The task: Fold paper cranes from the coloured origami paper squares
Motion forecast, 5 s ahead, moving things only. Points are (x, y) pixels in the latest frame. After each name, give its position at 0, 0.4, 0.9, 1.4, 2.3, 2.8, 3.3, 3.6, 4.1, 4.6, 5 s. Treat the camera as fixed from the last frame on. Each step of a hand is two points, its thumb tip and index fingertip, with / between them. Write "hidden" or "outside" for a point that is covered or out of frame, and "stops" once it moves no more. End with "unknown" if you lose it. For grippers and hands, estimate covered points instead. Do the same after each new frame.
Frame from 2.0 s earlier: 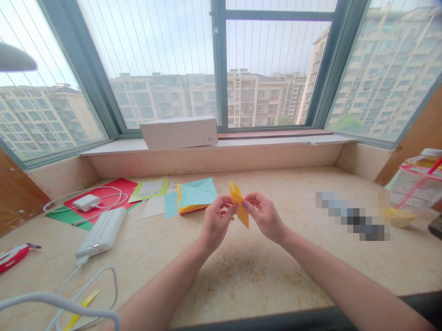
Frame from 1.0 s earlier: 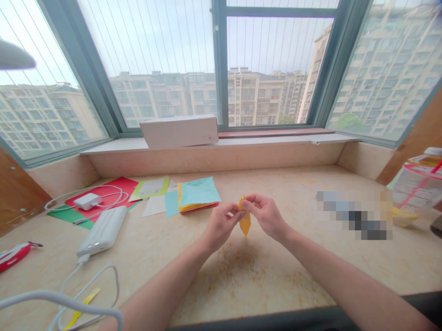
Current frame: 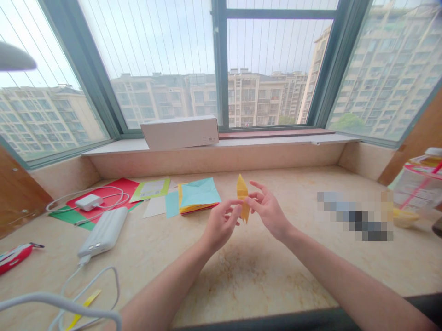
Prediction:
yellow origami paper crane: (243, 198) (241, 209) (240, 208) (242, 205) (240, 206) (242, 204) (243, 205) (240, 197) stops
left hand: (242, 208)/(245, 205) (240, 205)/(237, 199) (241, 204)/(239, 202) (240, 205)/(242, 203) (241, 205)/(237, 206) (239, 203)/(232, 199) (242, 206)/(242, 208) (235, 199)/(231, 200) (245, 210)/(241, 211) (246, 208)/(245, 208) (244, 205)/(246, 203)
right hand: (246, 199)/(246, 186) (245, 205)/(243, 206) (243, 206)/(241, 194) (243, 200)/(244, 200) (242, 203)/(238, 199) (245, 201)/(246, 196) (245, 201)/(244, 197) (244, 201)/(246, 191) (247, 200)/(249, 185) (246, 201)/(247, 193) (244, 203)/(244, 198)

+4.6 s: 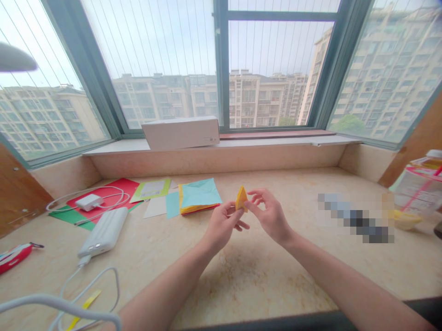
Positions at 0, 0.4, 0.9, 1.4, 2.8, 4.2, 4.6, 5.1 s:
left hand: (247, 209)/(246, 209) (245, 206)/(247, 204) (241, 206)/(238, 192) (240, 204)/(238, 190) (240, 202)/(235, 193) (241, 206)/(240, 200) (242, 207)/(241, 205) (241, 205)/(236, 199)
right hand: (247, 202)/(248, 194) (245, 203)/(245, 199) (246, 203)/(244, 195) (247, 203)/(243, 194) (244, 205)/(246, 192) (248, 208)/(240, 200) stops

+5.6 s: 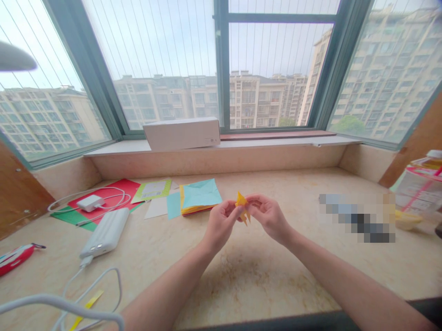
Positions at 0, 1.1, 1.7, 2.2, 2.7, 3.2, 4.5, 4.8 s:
yellow origami paper crane: (242, 204) (250, 213) (248, 208) (249, 210) (247, 204) (245, 202) (248, 214) (241, 206)
left hand: (245, 206)/(244, 207) (250, 211)/(250, 210) (251, 210)/(253, 210) (250, 209)/(255, 212) (245, 208)/(243, 201) (247, 209)/(246, 211) (247, 209)/(248, 211) (242, 203)/(241, 205)

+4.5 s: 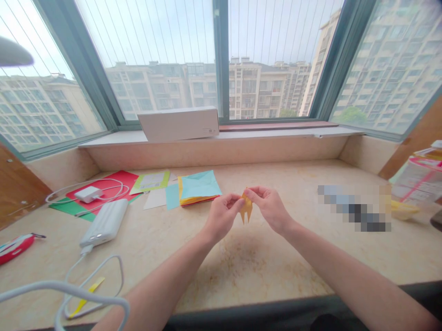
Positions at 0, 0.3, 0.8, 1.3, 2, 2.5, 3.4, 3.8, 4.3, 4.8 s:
yellow origami paper crane: (246, 205) (239, 197) (244, 200) (235, 191) (237, 193) (240, 192) (244, 197) (244, 196) (242, 194) (243, 192)
left hand: (245, 200)/(246, 202) (239, 194)/(239, 196) (242, 196)/(242, 195) (241, 195)/(239, 203) (239, 194)/(239, 194) (237, 191)/(234, 186) (236, 195)/(237, 193) (238, 197)/(239, 194) (235, 193)/(234, 189) (235, 192)/(236, 190)

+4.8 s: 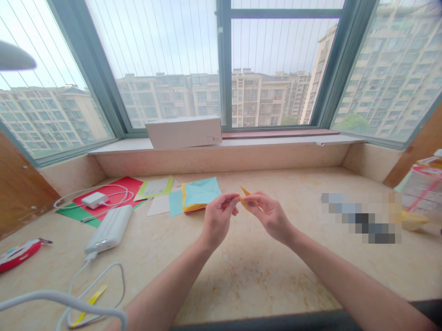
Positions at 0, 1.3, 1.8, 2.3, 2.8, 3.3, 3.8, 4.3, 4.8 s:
left hand: (238, 199)/(239, 197) (242, 200)/(242, 201) (240, 199)/(239, 203) (240, 199)/(240, 202) (235, 196)/(239, 204) (234, 197)/(237, 204) (237, 197)/(237, 197) (246, 205)/(242, 203) (245, 203)/(242, 203)
right hand: (247, 206)/(242, 203) (247, 207)/(244, 201) (245, 207)/(245, 193) (248, 201)/(245, 197) (248, 203)/(244, 198) (247, 204)/(244, 199) (247, 202)/(247, 196) (251, 196)/(249, 197) (248, 200)/(243, 198)

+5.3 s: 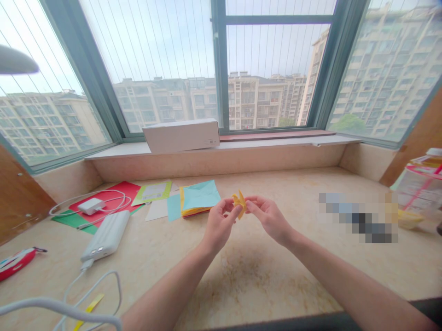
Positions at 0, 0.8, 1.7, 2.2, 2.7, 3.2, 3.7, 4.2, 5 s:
yellow origami paper crane: (240, 203) (242, 202) (252, 199) (255, 199) (258, 200) (258, 200) (243, 197) (244, 206) (270, 186)
left hand: (242, 206)/(240, 202) (241, 205)/(236, 197) (249, 211)/(250, 220) (249, 212)/(250, 222) (249, 214)/(251, 224) (251, 215)/(253, 227) (245, 208)/(247, 216) (236, 201)/(234, 199) (230, 204)/(233, 206)
right hand: (246, 203)/(241, 202) (250, 202)/(245, 201) (258, 193)/(257, 189) (259, 194)/(259, 184) (261, 189)/(261, 185) (263, 189)/(263, 184) (250, 196)/(246, 195) (249, 200)/(244, 202) (275, 182)/(274, 182)

